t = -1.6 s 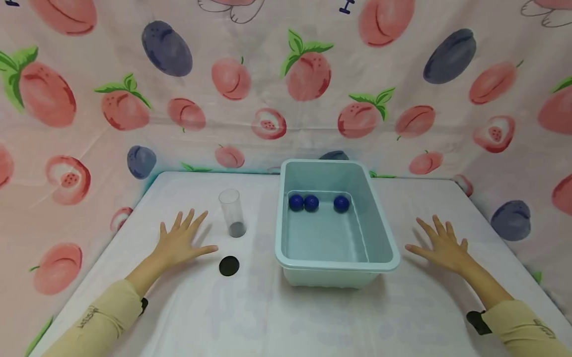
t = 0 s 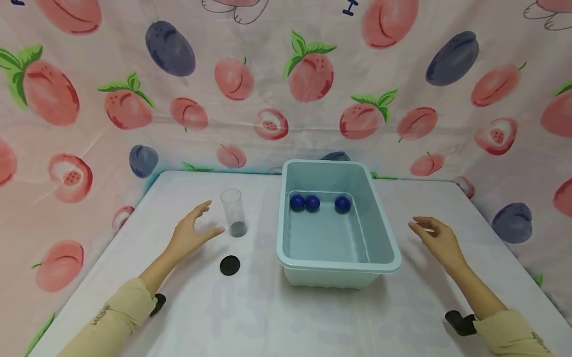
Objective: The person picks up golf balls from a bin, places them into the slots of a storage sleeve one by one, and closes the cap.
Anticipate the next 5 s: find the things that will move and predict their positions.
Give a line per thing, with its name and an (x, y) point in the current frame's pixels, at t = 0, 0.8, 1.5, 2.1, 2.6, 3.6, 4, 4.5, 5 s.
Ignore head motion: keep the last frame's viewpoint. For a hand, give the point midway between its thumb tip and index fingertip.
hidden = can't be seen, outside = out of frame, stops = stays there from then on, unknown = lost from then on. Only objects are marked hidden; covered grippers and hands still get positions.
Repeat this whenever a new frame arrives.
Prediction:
left hand: (219, 214) (235, 201) (242, 202) stops
right hand: (414, 221) (415, 210) (408, 192) (400, 174) (380, 160) (339, 149) (326, 151) (319, 161) (318, 173)

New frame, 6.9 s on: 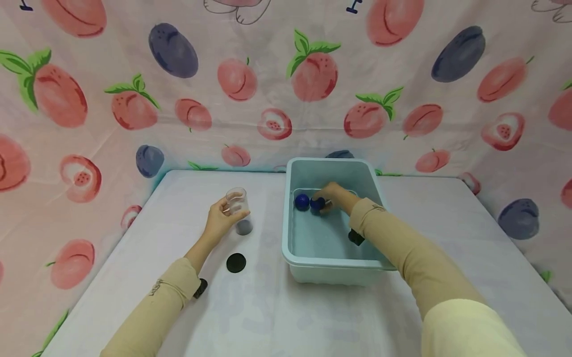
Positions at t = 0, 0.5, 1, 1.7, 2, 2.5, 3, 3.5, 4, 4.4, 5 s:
clear plastic storage sleeve: (240, 211) (241, 212) (240, 211) (242, 210) (245, 209) (247, 203) (255, 199) (261, 195) stops
blue golf ball: (317, 204) (319, 196) (320, 188) (319, 186) (317, 183) (316, 179) (310, 184) (302, 182) (292, 178) (289, 178) (249, 212)
left hand: (248, 202) (248, 203) (248, 204) (250, 202) (254, 202) (260, 196) (271, 190) (275, 186) stops
right hand: (321, 196) (321, 187) (324, 181) (326, 177) (322, 175) (321, 171) (316, 175) (307, 171) (296, 168) (295, 168) (300, 168)

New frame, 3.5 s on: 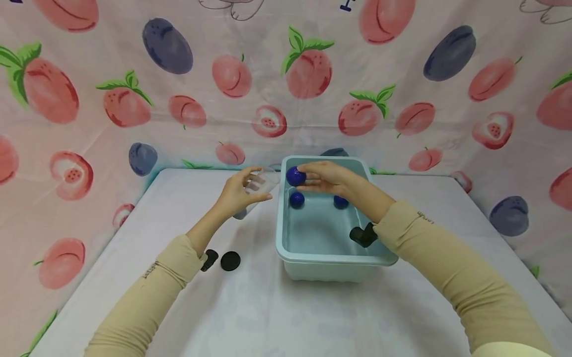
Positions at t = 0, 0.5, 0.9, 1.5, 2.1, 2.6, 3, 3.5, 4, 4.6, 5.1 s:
blue golf ball: (296, 177) (287, 173) (283, 173) (243, 208) (241, 211) (239, 212) (239, 212) (238, 212) stops
right hand: (301, 168) (291, 165) (290, 165) (295, 165) (297, 167) (298, 168) (297, 172) (300, 173) (305, 182) (303, 191) (301, 196)

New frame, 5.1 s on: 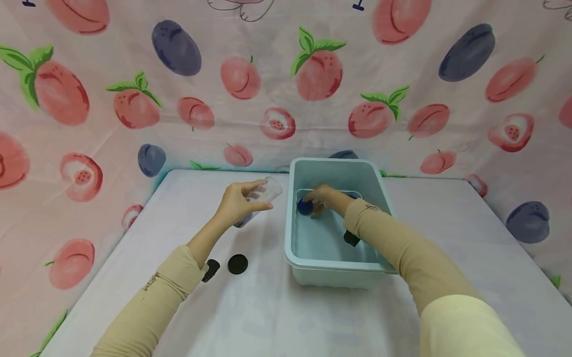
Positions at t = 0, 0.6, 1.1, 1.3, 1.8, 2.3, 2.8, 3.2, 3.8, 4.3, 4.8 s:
clear plastic storage sleeve: (258, 202) (258, 203) (259, 204) (260, 202) (261, 200) (263, 200) (266, 199) (270, 199) (271, 198) (266, 200) (265, 201)
blue golf ball: (243, 219) (244, 220) (244, 220) (245, 219) (247, 217) (249, 217) (253, 216) (256, 215) (257, 215) (253, 216) (252, 217)
blue golf ball: (305, 206) (304, 208) (311, 201) (311, 198) (310, 190) (311, 181) (303, 180) (296, 181) (267, 201) (263, 202) (262, 203)
right hand: (309, 198) (306, 202) (311, 195) (312, 193) (311, 183) (313, 174) (306, 171) (298, 173) (301, 172) (307, 170) (315, 169)

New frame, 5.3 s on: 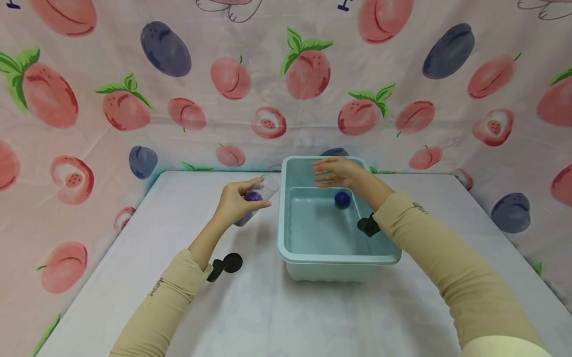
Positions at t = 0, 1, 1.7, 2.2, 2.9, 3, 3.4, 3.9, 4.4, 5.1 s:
blue golf ball: (342, 199) (342, 199) (339, 200) (335, 200) (330, 201) (329, 201) (326, 203) (324, 191) (319, 183) (312, 178)
right hand: (317, 166) (330, 177) (334, 182) (333, 191) (331, 195) (330, 196) (328, 197) (323, 187) (319, 180) (313, 171)

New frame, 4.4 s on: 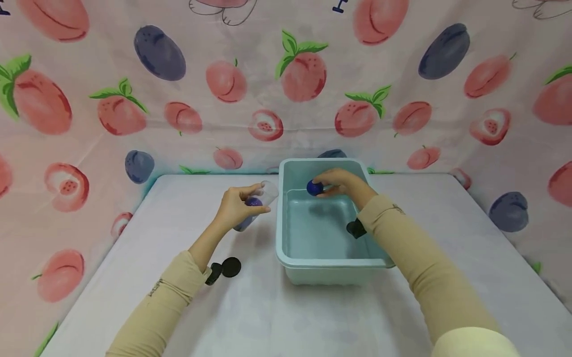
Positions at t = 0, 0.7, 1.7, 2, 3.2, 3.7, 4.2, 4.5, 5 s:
clear plastic storage sleeve: (255, 205) (259, 201) (260, 201) (260, 202) (249, 205) (237, 205) (229, 210) (224, 213) (213, 218)
blue golf ball: (244, 221) (247, 218) (249, 218) (249, 218) (242, 220) (235, 221) (230, 225) (225, 228) (215, 232)
blue golf ball: (253, 206) (256, 203) (258, 203) (258, 204) (248, 207) (237, 208) (229, 213) (224, 216) (213, 221)
blue golf ball: (315, 187) (307, 181) (289, 180) (284, 180) (254, 192) (238, 193) (228, 199) (222, 202) (211, 207)
left hand: (267, 196) (270, 191) (273, 191) (273, 191) (260, 193) (248, 193) (236, 198) (230, 200) (220, 205)
right hand: (317, 182) (310, 173) (292, 171) (288, 170) (276, 174) (272, 187) (253, 226) (240, 247) (225, 273)

